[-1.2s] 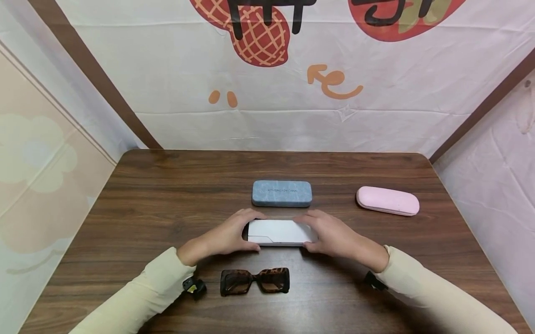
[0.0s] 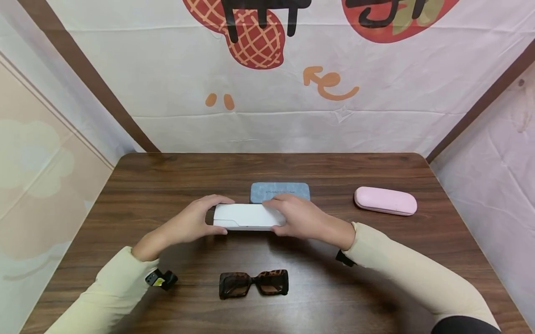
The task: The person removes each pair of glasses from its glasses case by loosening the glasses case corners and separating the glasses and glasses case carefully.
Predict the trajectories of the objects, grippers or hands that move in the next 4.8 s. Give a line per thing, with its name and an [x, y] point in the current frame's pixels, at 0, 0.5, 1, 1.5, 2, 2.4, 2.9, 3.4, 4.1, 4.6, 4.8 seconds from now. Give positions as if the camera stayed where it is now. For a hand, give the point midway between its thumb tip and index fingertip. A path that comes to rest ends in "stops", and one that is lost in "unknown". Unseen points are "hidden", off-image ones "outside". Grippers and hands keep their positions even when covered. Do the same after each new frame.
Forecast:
white glasses case: [250, 216] [233, 209] [214, 203] [203, 201] [201, 198] stops
left hand: [219, 216] [203, 210] [187, 203] [177, 201] [175, 197] [176, 197] [175, 194] [176, 194] [175, 191] [180, 180] [184, 180]
right hand: [256, 215] [239, 208] [222, 200] [211, 200] [210, 198] [209, 197] [208, 194] [208, 193] [205, 192] stops

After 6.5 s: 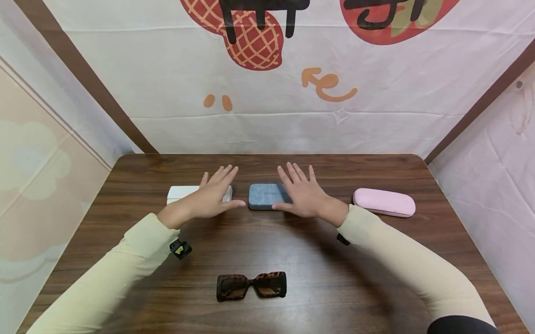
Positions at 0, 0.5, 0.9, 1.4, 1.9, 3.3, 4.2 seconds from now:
blue glasses case: [277, 197] [277, 197] [277, 197] [279, 196] [278, 196] [278, 199] [279, 212]
right hand: [264, 186] [274, 189] [279, 190] [281, 196] [281, 195] [281, 197] [283, 209]

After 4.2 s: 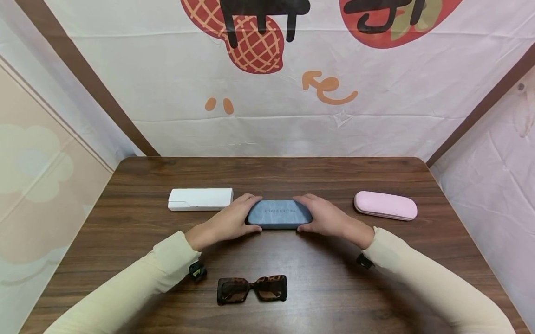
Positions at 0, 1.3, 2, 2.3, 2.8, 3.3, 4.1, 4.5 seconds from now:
left hand: [252, 212] [251, 224] [252, 224] [252, 224] [252, 224] [253, 223] stops
right hand: [284, 212] [284, 223] [285, 222] [285, 222] [284, 221] [286, 217] [287, 205] [288, 208]

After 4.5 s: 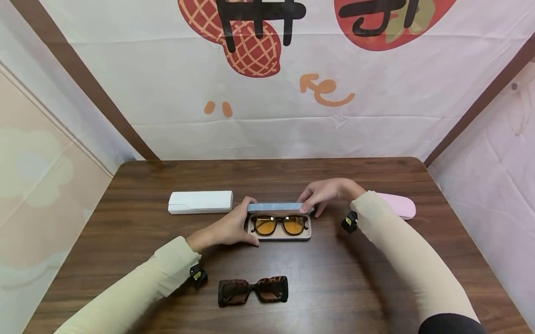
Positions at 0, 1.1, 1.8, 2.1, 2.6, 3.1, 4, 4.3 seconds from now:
right hand: [287, 209] [278, 194] [272, 192] [270, 193] [272, 199] [269, 213] [266, 229] [265, 231]

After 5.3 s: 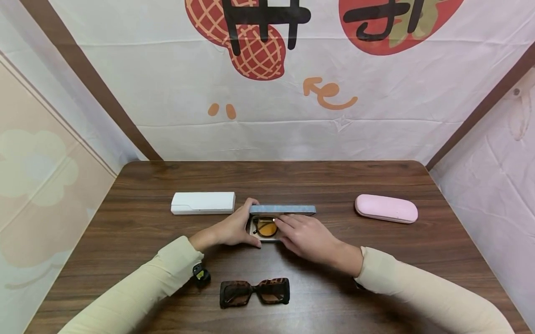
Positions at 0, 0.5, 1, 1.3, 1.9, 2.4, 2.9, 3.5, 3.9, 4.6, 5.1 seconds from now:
yellow-lens sunglasses: [275, 227] [275, 227] [277, 227] [277, 227] [277, 228] [277, 229] [277, 229] [278, 231] [279, 229] [281, 229] [286, 231]
right hand: [266, 229] [268, 226] [268, 224] [268, 225] [270, 229] [272, 227] [271, 229] [270, 232] [272, 231] [275, 230] [277, 231]

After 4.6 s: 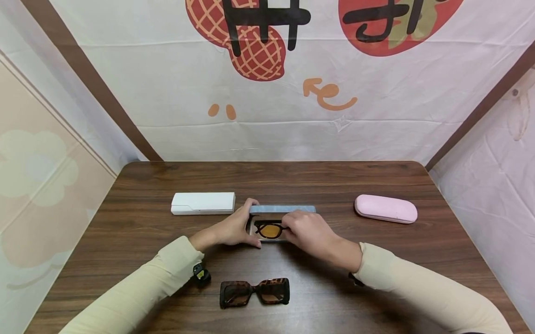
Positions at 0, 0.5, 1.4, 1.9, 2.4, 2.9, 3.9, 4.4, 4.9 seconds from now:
yellow-lens sunglasses: [281, 229] [285, 231] [293, 242] [299, 250] [306, 254] [316, 263] [323, 272] stops
right hand: [275, 230] [277, 231] [284, 243] [291, 250] [299, 253] [308, 261] [315, 270] [316, 273] [315, 275]

